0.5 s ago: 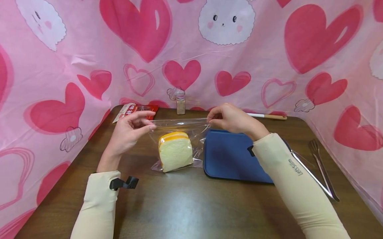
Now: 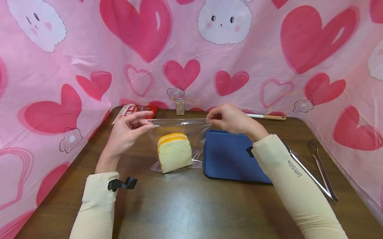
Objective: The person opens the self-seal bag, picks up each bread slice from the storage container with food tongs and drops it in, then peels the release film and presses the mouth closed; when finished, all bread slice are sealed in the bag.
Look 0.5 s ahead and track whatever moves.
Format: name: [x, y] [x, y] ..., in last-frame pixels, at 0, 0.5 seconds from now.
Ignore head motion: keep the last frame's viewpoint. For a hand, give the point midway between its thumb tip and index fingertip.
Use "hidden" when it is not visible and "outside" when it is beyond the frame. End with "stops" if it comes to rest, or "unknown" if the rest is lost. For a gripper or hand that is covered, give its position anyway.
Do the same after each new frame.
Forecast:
left hand: [151, 121] [150, 138]

